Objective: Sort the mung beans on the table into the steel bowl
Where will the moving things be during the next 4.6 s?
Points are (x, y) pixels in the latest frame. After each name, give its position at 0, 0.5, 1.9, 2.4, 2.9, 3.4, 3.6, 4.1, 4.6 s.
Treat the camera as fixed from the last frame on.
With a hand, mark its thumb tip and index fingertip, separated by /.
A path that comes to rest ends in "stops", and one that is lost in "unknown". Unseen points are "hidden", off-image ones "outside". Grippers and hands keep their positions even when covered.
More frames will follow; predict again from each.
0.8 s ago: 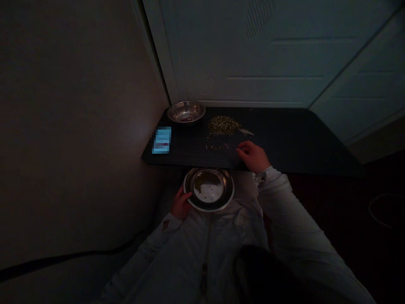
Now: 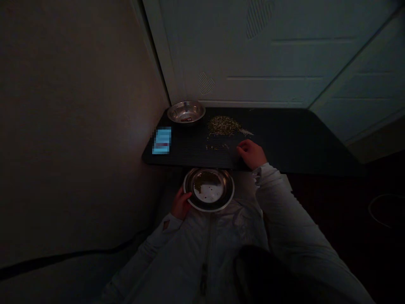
clear plastic scraper: (233, 151) (242, 140) (228, 142) (226, 145) (226, 144) (226, 148) (226, 148) (225, 150) (230, 149)
right hand: (238, 148)/(238, 147) (248, 140)/(249, 139) (238, 139)/(235, 139) (235, 142)/(232, 142) (237, 142)/(234, 142) (236, 143)/(232, 144) (236, 143)/(233, 144) (235, 145)/(232, 146) (239, 144)/(237, 145)

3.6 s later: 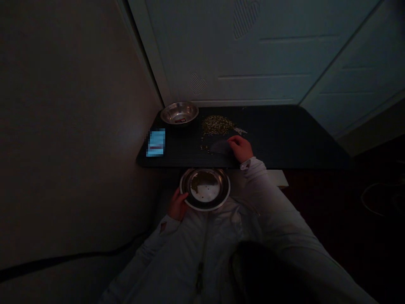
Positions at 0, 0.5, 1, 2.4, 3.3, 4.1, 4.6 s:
clear plastic scraper: (220, 147) (219, 149) (224, 148) (217, 149) (211, 152) (213, 145) (218, 143)
right hand: (230, 142)/(227, 143) (228, 144)/(226, 145) (232, 143)/(231, 144) (225, 147)/(223, 146) (218, 149)/(216, 148) (222, 143)/(220, 142) (226, 140)/(224, 141)

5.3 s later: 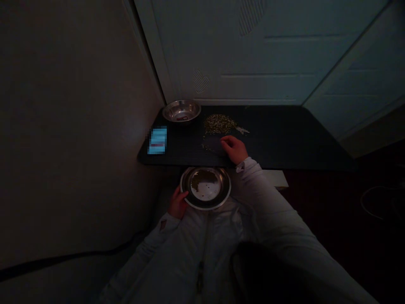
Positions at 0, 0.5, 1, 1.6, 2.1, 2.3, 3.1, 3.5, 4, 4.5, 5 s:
clear plastic scraper: (214, 145) (210, 145) (206, 149) (203, 155) (204, 156) (220, 142) (215, 143) (213, 144) (213, 147) (216, 148) (215, 149)
right hand: (222, 143)/(220, 142) (216, 143)/(214, 141) (214, 147)/(211, 146) (212, 151)/(209, 150) (214, 151)/(211, 150) (228, 138)/(226, 137) (223, 137)/(220, 138) (222, 139)/(219, 139) (221, 140)/(218, 141) (225, 143)/(222, 143) (224, 144)/(221, 144)

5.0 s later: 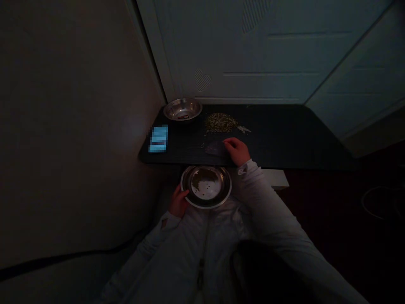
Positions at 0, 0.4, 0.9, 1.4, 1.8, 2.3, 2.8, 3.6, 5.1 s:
clear plastic scraper: (216, 149) (214, 149) (208, 156) (217, 145) (208, 143) (205, 146) (201, 153) (219, 144) (212, 154)
right hand: (225, 144)/(222, 144) (223, 145)/(220, 145) (217, 152)/(215, 152) (224, 140)/(222, 139) (215, 138)/(213, 138) (213, 141)/(211, 141) (209, 150)/(207, 148) (228, 140)/(226, 139) (221, 150)/(218, 150)

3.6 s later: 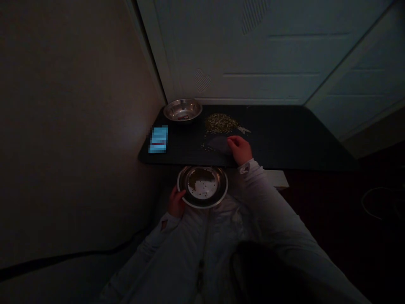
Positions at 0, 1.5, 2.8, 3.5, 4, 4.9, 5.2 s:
clear plastic scraper: (220, 144) (212, 155) (214, 152) (208, 154) (212, 148) (220, 146) (217, 147)
right hand: (228, 140)/(227, 140) (221, 150)/(219, 151) (221, 148)/(219, 148) (216, 150)/(214, 149) (219, 143)/(217, 143) (228, 143)/(225, 142) (227, 145)/(224, 143)

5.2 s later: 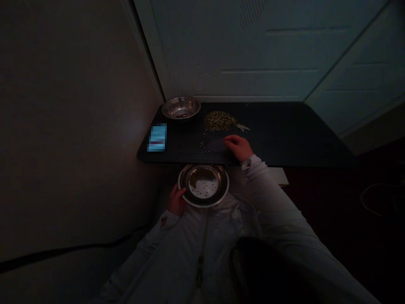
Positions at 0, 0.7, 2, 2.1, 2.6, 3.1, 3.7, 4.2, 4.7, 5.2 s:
clear plastic scraper: (216, 145) (212, 142) (209, 145) (214, 141) (223, 142) (238, 132) (235, 132) (236, 134) (240, 136) (244, 139)
right hand: (226, 142)/(223, 141) (220, 139)/(217, 138) (213, 145)/(215, 143) (219, 143)/(221, 142) (228, 140)/(228, 139) (245, 129)/(244, 128) (240, 129)/(237, 127) (242, 132)/(239, 131) (245, 133)/(242, 132) (249, 136)/(247, 135)

